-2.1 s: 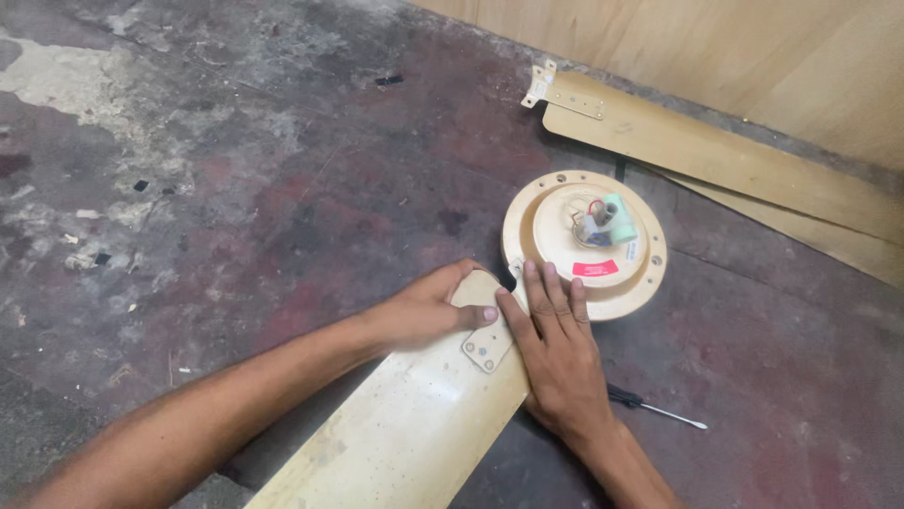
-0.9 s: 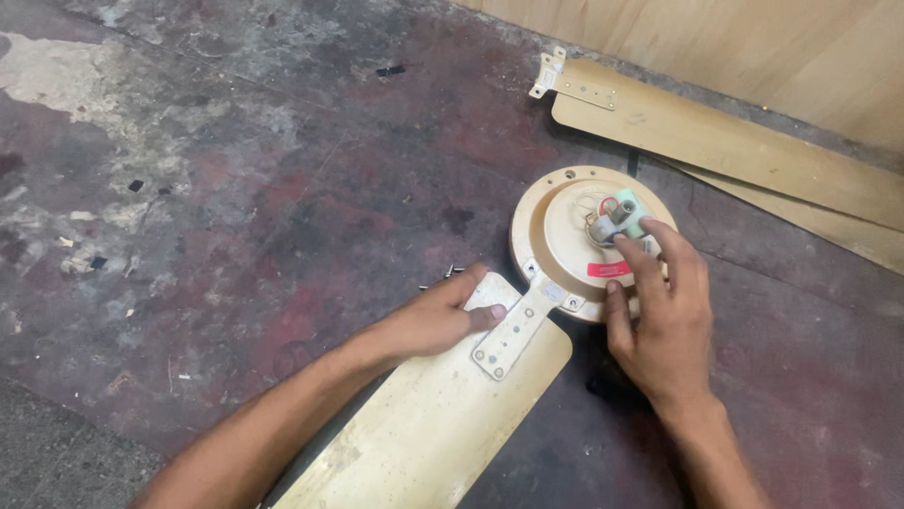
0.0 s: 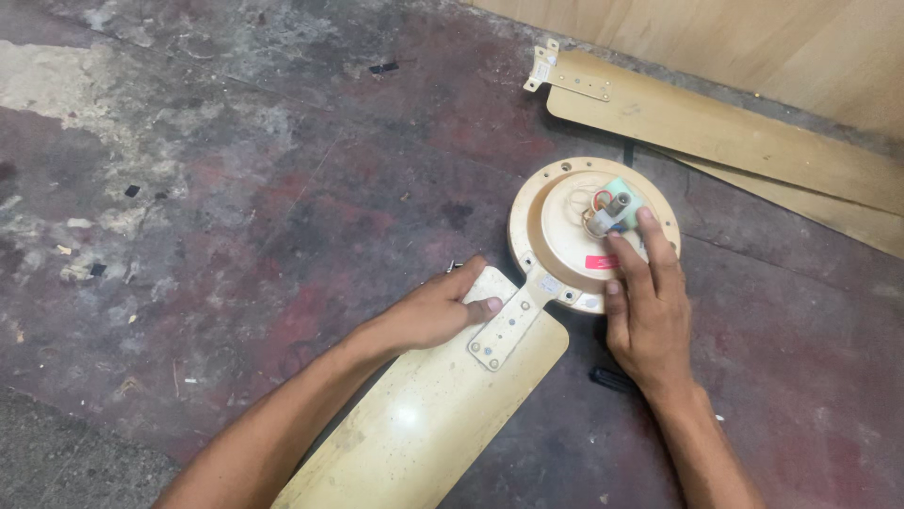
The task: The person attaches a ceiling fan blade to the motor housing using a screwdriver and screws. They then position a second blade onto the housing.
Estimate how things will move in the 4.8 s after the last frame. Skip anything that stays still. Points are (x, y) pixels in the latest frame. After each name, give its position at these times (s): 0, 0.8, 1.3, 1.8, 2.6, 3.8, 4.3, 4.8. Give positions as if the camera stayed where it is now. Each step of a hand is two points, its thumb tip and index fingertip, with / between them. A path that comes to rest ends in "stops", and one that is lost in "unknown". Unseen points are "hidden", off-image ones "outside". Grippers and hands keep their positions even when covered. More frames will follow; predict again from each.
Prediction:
small metal screw: hidden hidden hidden hidden hidden (531, 266) (573, 292) (567, 302)
left hand: (498, 302)/(482, 256) (494, 306)/(480, 292) (501, 305)/(486, 281) (502, 308)/(484, 290) (495, 308)/(498, 299) (504, 312)/(486, 271) (507, 310)/(486, 296) (506, 308)/(488, 287)
right hand: (613, 276)/(612, 237) (608, 280)/(601, 249) (610, 280)/(598, 246) (596, 273)/(602, 264) (452, 265)/(443, 246) (526, 253)/(532, 248) (588, 298)/(583, 284) (580, 305)/(580, 296)

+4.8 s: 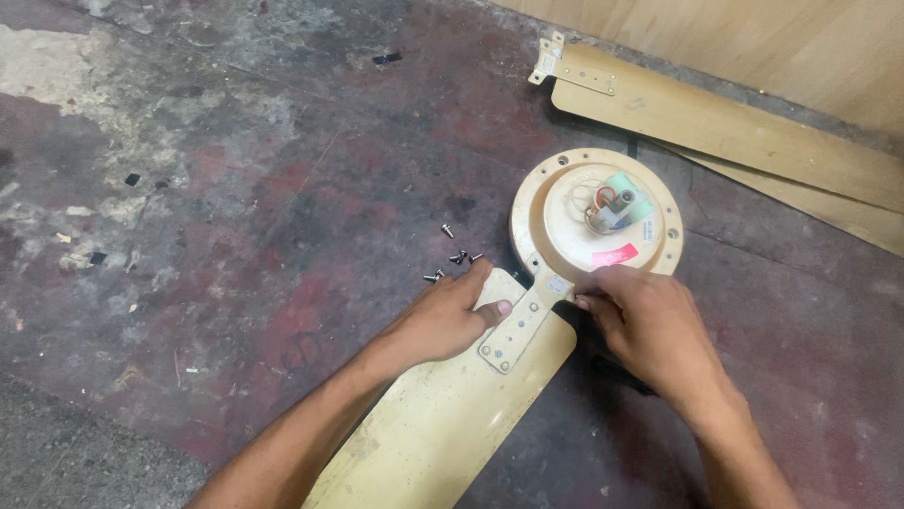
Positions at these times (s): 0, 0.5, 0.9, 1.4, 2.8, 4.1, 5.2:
cream fan blade with bracket: (441, 407) (446, 409) (448, 408) (447, 412) (368, 407) stops
left hand: (511, 303)/(492, 281) (512, 304)/(492, 291) (511, 300)/(493, 277) (506, 304)/(478, 269) (480, 288)/(465, 277) stops
right hand: (585, 300)/(586, 291) (577, 302)/(589, 297) (591, 312)/(579, 297) (596, 316)/(575, 293) (577, 321)/(583, 303) (564, 309)/(566, 296) (576, 306)/(576, 291)

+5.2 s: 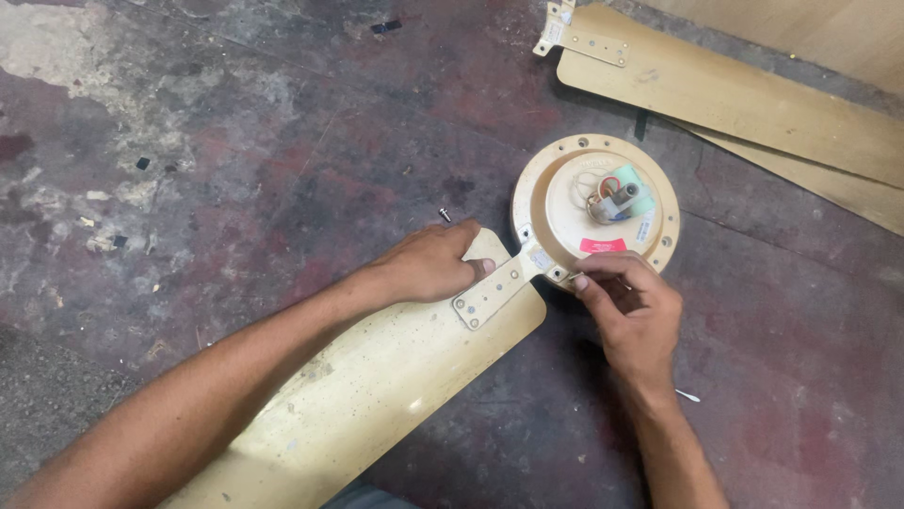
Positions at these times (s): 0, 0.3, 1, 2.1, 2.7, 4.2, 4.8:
cream fan blade with bracket: (379, 379) (384, 381) (389, 381) (391, 386) stops
right hand: (578, 278)/(579, 263) (588, 289)/(584, 268) (584, 289)/(582, 270) (562, 282)/(563, 278) (562, 284)/(567, 278) (565, 288)/(562, 274) (558, 281)/(582, 286)

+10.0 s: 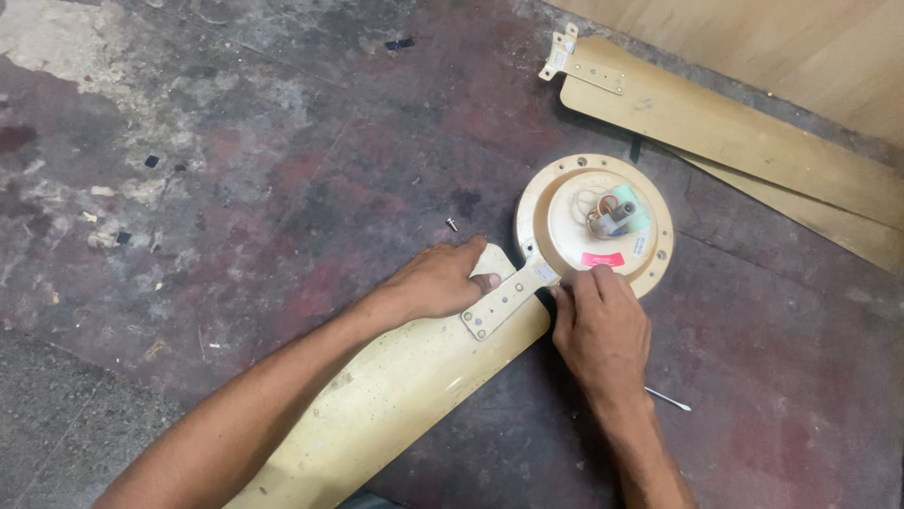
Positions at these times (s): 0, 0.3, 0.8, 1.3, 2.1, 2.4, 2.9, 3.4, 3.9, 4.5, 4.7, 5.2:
black-handled screwdriver: (653, 392) (653, 392) (653, 392) (610, 374) (608, 266) (607, 267) (598, 265) (592, 267) (581, 271) stops
right hand: (555, 290)/(572, 290) (553, 280)/(574, 290) (567, 305)/(588, 309) (606, 383)/(612, 358) (630, 263)/(655, 223) (628, 264)/(652, 225) (613, 263)/(639, 216) (632, 254)/(635, 230) (600, 244)/(638, 277) (612, 234)/(638, 258) (619, 244)/(619, 197) (611, 257)/(610, 232)

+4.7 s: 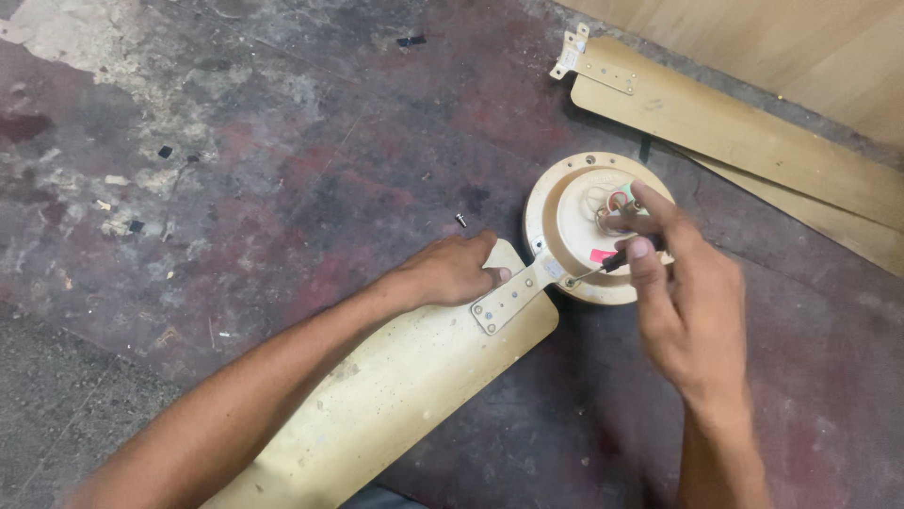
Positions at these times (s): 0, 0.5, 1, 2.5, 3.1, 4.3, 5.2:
cream fan blade with bracket: (403, 385) (402, 386) (403, 388) (422, 389) (420, 376) stops
black-handled screwdriver: (614, 262) (610, 264) (597, 268) (603, 311) (610, 351) (632, 331) (629, 325)
small metal screw: (460, 221) (460, 221) (460, 221) (460, 221) (459, 212) (444, 212) (442, 205)
left hand: (505, 273)/(485, 254) (505, 274)/(486, 250) (505, 279)/(483, 253) (508, 279)/(487, 250) (460, 218)/(454, 216) (446, 217)/(446, 203) (451, 215)/(435, 208)
right hand: (634, 239)/(634, 193) (625, 253)/(625, 228) (595, 251)/(614, 241) (621, 270)/(622, 266) (624, 287)/(611, 283) (671, 283)/(666, 280) (670, 283)/(670, 280)

